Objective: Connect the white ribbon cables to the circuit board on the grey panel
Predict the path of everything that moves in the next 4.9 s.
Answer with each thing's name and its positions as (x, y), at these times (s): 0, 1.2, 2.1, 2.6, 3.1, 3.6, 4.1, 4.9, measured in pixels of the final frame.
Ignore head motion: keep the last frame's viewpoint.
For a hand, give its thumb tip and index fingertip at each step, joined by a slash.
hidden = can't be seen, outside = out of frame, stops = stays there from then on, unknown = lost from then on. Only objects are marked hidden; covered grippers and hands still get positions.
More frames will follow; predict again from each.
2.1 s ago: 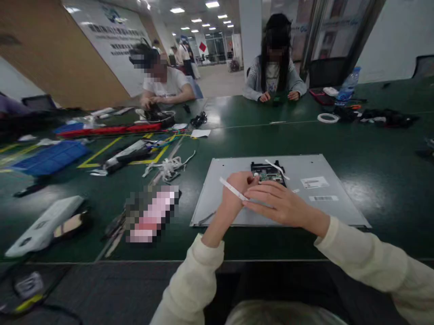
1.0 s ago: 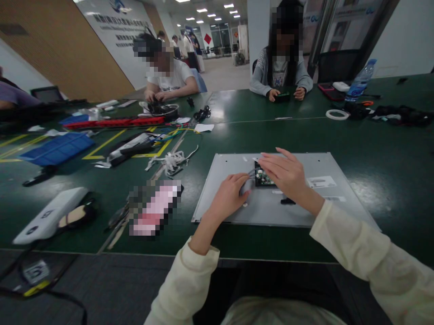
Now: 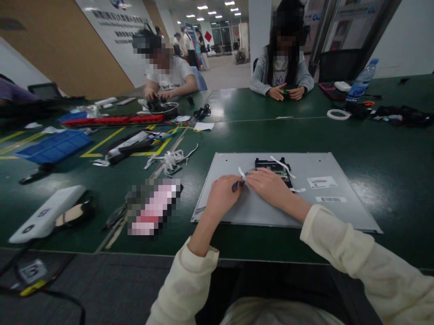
grey metal panel: (285, 190) (285, 190) (285, 190) (285, 190) (286, 188) (291, 183) (350, 177) (366, 179)
white ribbon strip: (242, 174) (244, 173) (247, 176) (250, 177) (330, 137) stops
left hand: (238, 188)/(244, 184) (237, 187)/(244, 183) (239, 185)/(245, 176) (240, 180)/(241, 171) (239, 164)/(241, 156) (235, 158)/(237, 152) (238, 161)/(240, 158) (242, 166)/(244, 167)
right hand: (251, 185)/(246, 183) (250, 190)/(242, 186) (247, 199)/(244, 193) (248, 201)/(247, 202) (241, 214)/(236, 206) (243, 206)/(233, 194) (285, 157)/(285, 149) (304, 160)/(295, 152)

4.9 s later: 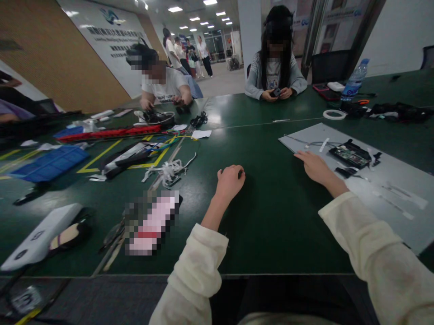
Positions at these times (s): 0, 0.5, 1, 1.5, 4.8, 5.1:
grey metal panel: (370, 179) (382, 175) (388, 173) (389, 168) (396, 166) (396, 166)
circuit board in black bracket: (351, 156) (351, 156) (351, 156) (351, 156) (390, 145) (390, 142)
white ribbon strip: (324, 144) (324, 144) (324, 144) (324, 144) (324, 144) (375, 133)
right hand: (306, 163)/(295, 155) (321, 154)/(313, 149) (332, 160)/(323, 153) (337, 154)/(330, 148) (396, 149)/(408, 149) (396, 148)/(413, 149)

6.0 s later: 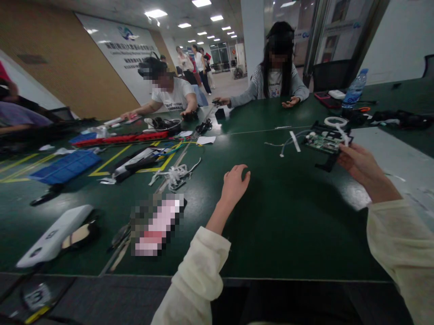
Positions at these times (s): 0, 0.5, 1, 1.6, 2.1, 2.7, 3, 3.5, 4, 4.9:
circuit board in black bracket: (325, 144) (283, 168) (280, 173) (281, 177) (282, 179) (279, 173) stops
white ribbon strip: (295, 141) (253, 169) (248, 173) (249, 169) (250, 168) (255, 169) (253, 170) (254, 171) (258, 170) (245, 194)
white ribbon strip: (338, 128) (295, 150) (291, 156) (291, 161) (291, 164) (293, 170) stops
left hand: (249, 173)/(250, 168) (249, 166)/(253, 167) (248, 167)/(249, 169) (248, 164)/(250, 165) (254, 170)/(250, 165) (255, 167)/(255, 167) (254, 166)/(255, 168) (254, 165)/(255, 168) (261, 170)/(260, 171) (266, 173)/(269, 171)
right hand: (338, 147)/(338, 144) (299, 168)/(296, 164) (295, 172)/(291, 168) (292, 175)/(290, 173) (293, 176)/(293, 174) (275, 177)/(268, 172) (261, 182)/(258, 182) (262, 182)/(261, 185) (264, 178)/(261, 179) (251, 198)/(257, 206)

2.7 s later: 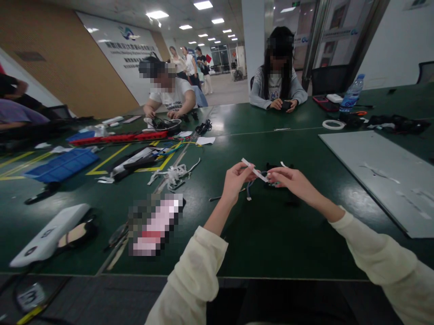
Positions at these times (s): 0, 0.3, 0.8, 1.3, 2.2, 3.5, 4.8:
white ribbon strip: (254, 170) (252, 170) (253, 172) (257, 171) (244, 194) (244, 191) (248, 194)
white ribbon strip: (380, 173) (380, 173) (380, 173) (380, 173) (380, 173) (381, 174) (250, 190)
left hand: (254, 168)/(254, 167) (254, 166)/(254, 169) (254, 166)/(255, 169) (260, 170)/(260, 172) (265, 173)/(268, 171) (260, 177)/(265, 177) (269, 177)/(269, 178)
right hand: (274, 178)/(267, 172) (260, 183)/(257, 182) (261, 182)/(260, 186) (263, 179)/(260, 179) (250, 198)/(256, 207) (383, 175)/(388, 177) (263, 180)/(266, 167)

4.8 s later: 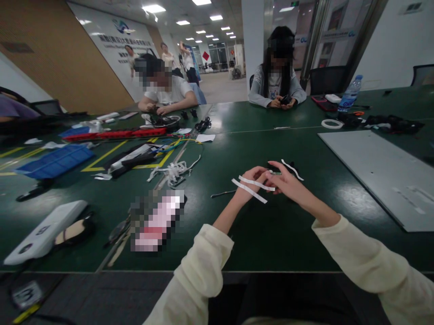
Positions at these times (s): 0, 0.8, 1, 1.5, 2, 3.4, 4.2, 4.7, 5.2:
grey metal panel: (387, 174) (391, 174) (392, 174) (389, 173) (386, 173) (319, 178) (293, 185) stops
circuit board in black bracket: (280, 178) (283, 177) (283, 177) (281, 179) (283, 180) (275, 161) (277, 170) (284, 178) (283, 178)
white ribbon strip: (249, 190) (256, 186) (259, 186) (257, 186) (257, 188) (243, 183) (248, 186) (256, 189) (256, 188)
white ribbon strip: (256, 183) (268, 184) (272, 186) (269, 185) (270, 187) (259, 177) (263, 182) (271, 187) (270, 186)
white ribbon strip: (292, 169) (292, 169) (292, 169) (291, 169) (291, 169) (284, 146) (286, 160) (291, 168) (291, 167)
left hand: (271, 173)/(271, 175) (279, 182)/(279, 166) (280, 187)/(280, 170) (276, 188)/(277, 173) (277, 190)/(278, 174) (268, 173)/(268, 155) (272, 179)/(272, 165) (280, 186)/(279, 173) (278, 187)/(279, 173)
right hand: (266, 175)/(268, 163) (354, 163)/(358, 165) (354, 163)/(358, 165) (353, 165)/(356, 164) (349, 164)/(354, 163) (299, 197)/(290, 184) (306, 194)/(297, 192) (316, 183)/(309, 183) (314, 184)/(308, 184)

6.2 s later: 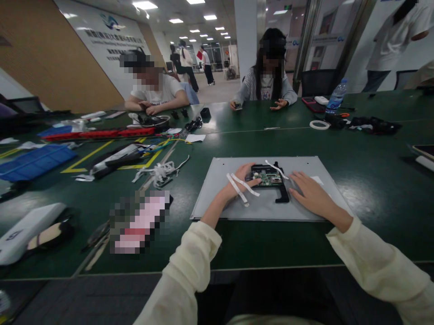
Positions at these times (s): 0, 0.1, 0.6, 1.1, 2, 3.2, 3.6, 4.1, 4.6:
white ribbon strip: (237, 189) (229, 186) (201, 216) (202, 218) (240, 187) (252, 181) (252, 179) (257, 177) (258, 177)
white ribbon strip: (245, 185) (236, 182) (215, 216) (214, 215) (251, 187) (260, 184) (262, 176) (263, 172) (265, 173)
left hand: (259, 180)/(256, 163) (252, 176)/(250, 160) (232, 214)/(235, 189) (222, 211)/(226, 196) (266, 187)/(270, 169) (272, 186)/(280, 175) (271, 169)/(275, 167) (270, 165)/(274, 160) (270, 167)/(273, 158)
right hand: (292, 191)/(289, 177) (292, 192)/(290, 177) (292, 193)/(290, 180) (292, 193)/(289, 181) (292, 192)/(290, 175) (296, 187)/(287, 171) (288, 179)/(281, 177) stops

